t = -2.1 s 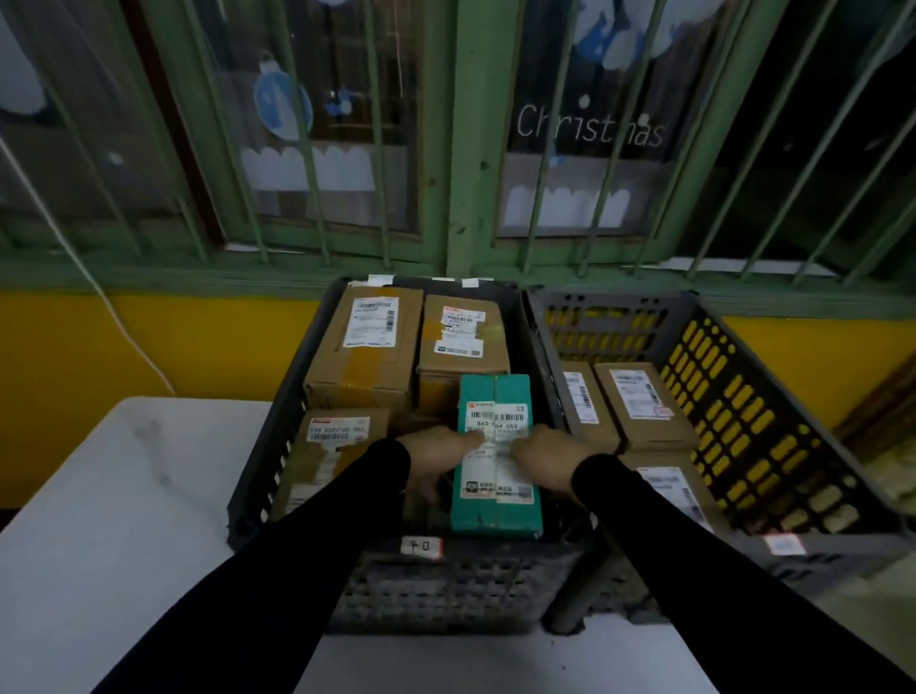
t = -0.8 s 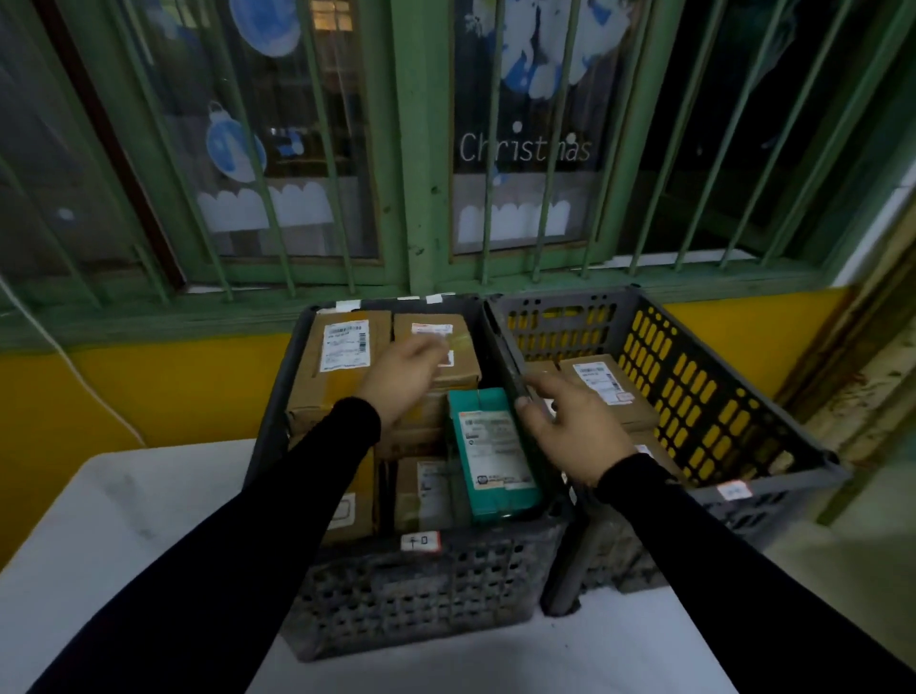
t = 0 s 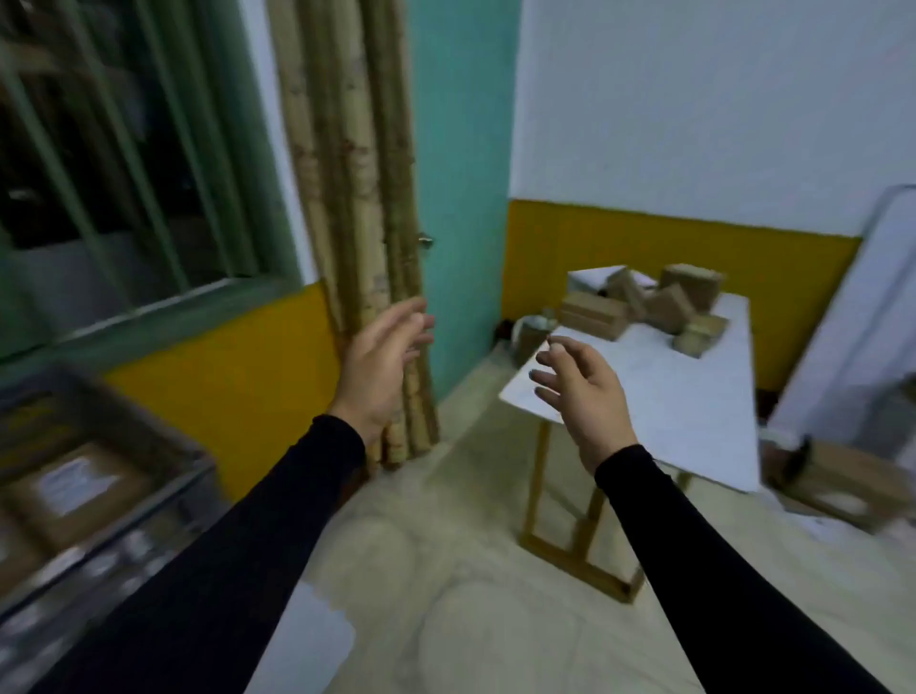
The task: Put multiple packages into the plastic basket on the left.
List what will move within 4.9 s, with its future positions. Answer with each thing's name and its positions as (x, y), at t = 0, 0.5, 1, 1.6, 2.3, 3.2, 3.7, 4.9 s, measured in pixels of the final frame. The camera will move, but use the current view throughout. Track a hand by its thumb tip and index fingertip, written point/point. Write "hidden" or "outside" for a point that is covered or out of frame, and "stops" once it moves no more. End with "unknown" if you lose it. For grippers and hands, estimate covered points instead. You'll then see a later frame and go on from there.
narrow cardboard box with yellow tape: (700, 335) (700, 335) (700, 335) (700, 335) (712, 339) (713, 255) (721, 257) (721, 243)
left hand: (413, 316)/(427, 301) (714, 259)/(732, 251) (823, 256)/(840, 249) (754, 282)/(742, 283) (732, 332)/(702, 323) (743, 247)/(734, 255) (743, 234)/(726, 251) (767, 229)/(741, 238)
right hand: (555, 349)/(547, 342) (834, 313)/(821, 314) (915, 286)/(902, 287) (810, 267)/(800, 272) (748, 278)/(742, 284) (747, 231)/(732, 236) (750, 224)/(729, 236) (746, 214)/(729, 212)

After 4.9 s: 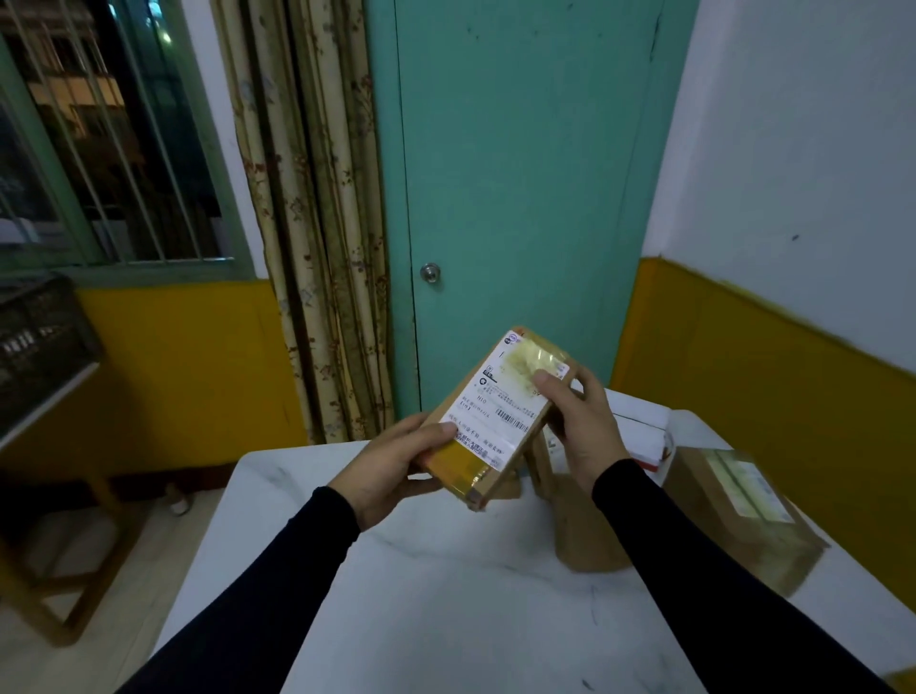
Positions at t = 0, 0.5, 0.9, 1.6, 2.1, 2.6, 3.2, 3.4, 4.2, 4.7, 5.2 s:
narrow cardboard box with yellow tape: (497, 416) (446, 396) (261, 433) outside outside outside outside outside outside outside outside
left hand: (458, 427)/(462, 419) (416, 421)/(409, 407) (225, 474)/(228, 456) outside outside outside outside outside outside outside outside
right hand: (533, 379)/(551, 363) (457, 394)/(478, 358) (270, 462)/(298, 395) outside outside outside outside outside outside outside outside

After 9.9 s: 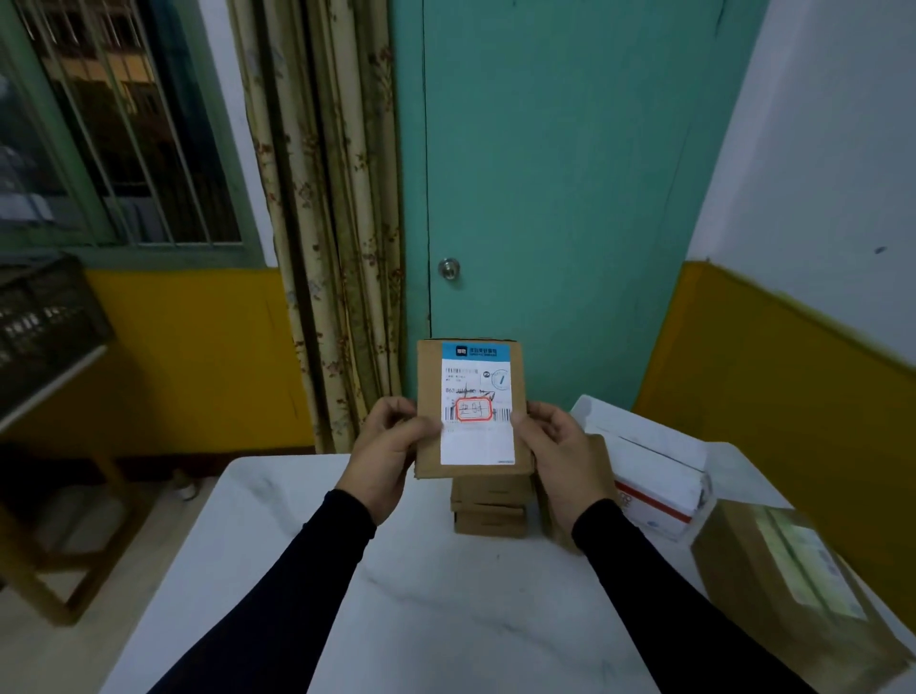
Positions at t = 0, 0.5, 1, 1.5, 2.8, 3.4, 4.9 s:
cardboard box with blue-topped label: (472, 408) (482, 419) (473, 418) (273, 480) outside outside outside
left hand: (441, 427)/(419, 418) (459, 447)/(430, 431) (436, 412)/(415, 414) (216, 500)/(191, 516) outside outside outside
right hand: (511, 413)/(516, 404) (511, 405)/(512, 397) (503, 428)/(499, 420) (313, 474)/(314, 455) outside outside outside

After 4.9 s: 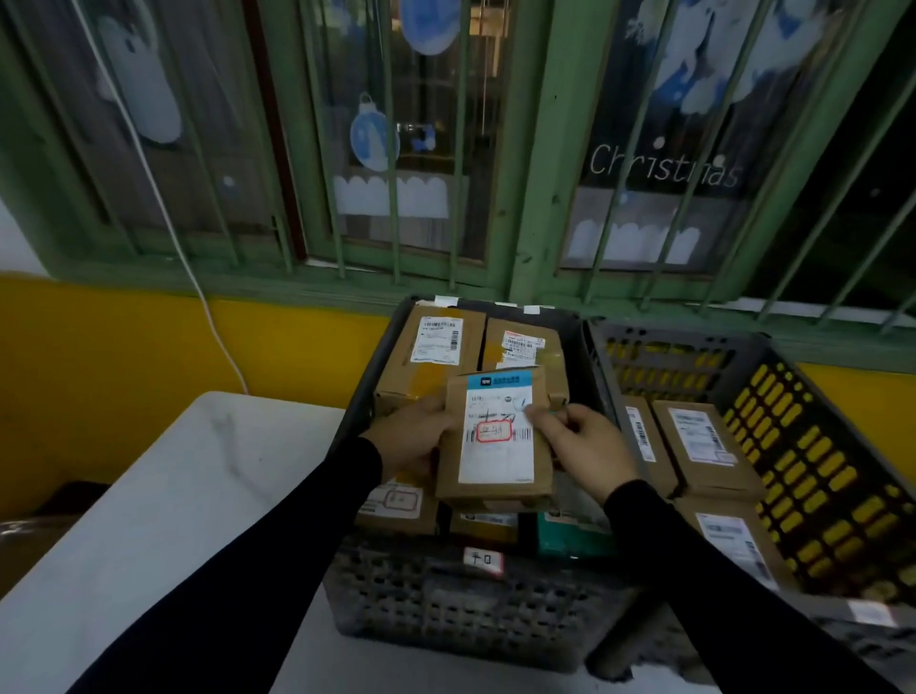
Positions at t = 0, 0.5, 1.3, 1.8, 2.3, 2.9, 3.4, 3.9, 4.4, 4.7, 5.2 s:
cardboard box with blue-topped label: (495, 436) (496, 472) (511, 481) (500, 487) (506, 483) (506, 483) hidden hidden hidden hidden hidden
left hand: (465, 413)/(477, 407) (459, 439)/(459, 439) (489, 463)/(468, 452) (473, 477)/(460, 426) (464, 431)/(461, 408) (712, 401)/(699, 373) outside unknown
right hand: (527, 405)/(545, 440) (512, 427)/(531, 455) (519, 455)/(537, 445) (510, 464)/(519, 426) (537, 433)/(542, 414) (847, 458)/(827, 426) unknown

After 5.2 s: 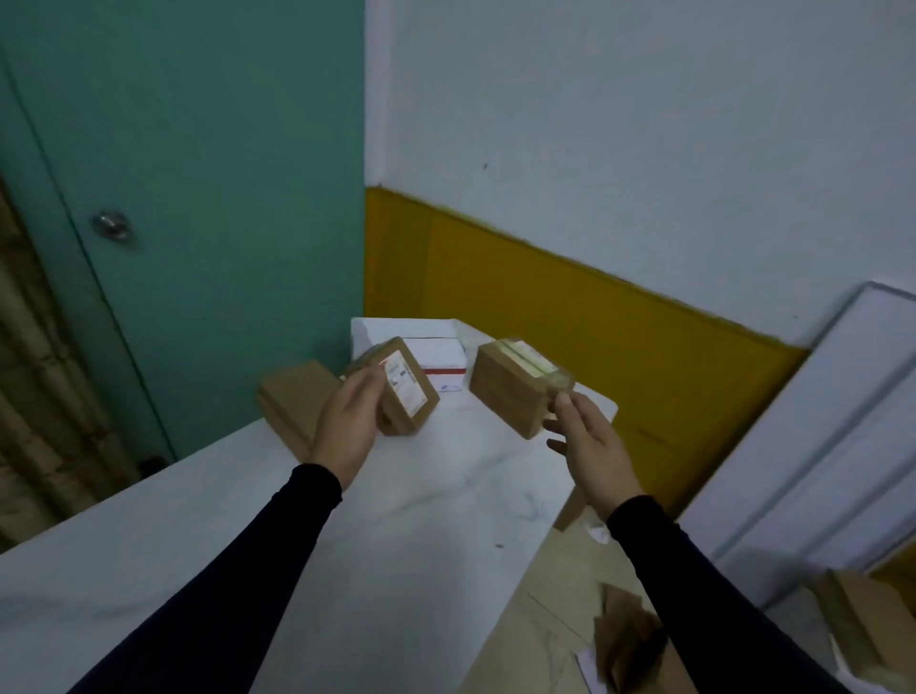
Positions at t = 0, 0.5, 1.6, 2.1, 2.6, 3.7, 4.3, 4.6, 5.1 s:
cardboard box with red-marked white label: (396, 385) (393, 387) (379, 363) (314, 322) (207, 345) outside hidden hidden hidden
left hand: (379, 369)/(402, 373) (337, 367)/(331, 376) (396, 325)/(385, 319) (372, 313)/(316, 303) (255, 374)/(201, 363) outside unknown
right hand: (557, 392)/(542, 386) (418, 328)/(413, 340) (419, 301)/(413, 303) (378, 287)/(374, 267) (304, 332)/(286, 315) (169, 538)/(83, 557) unknown

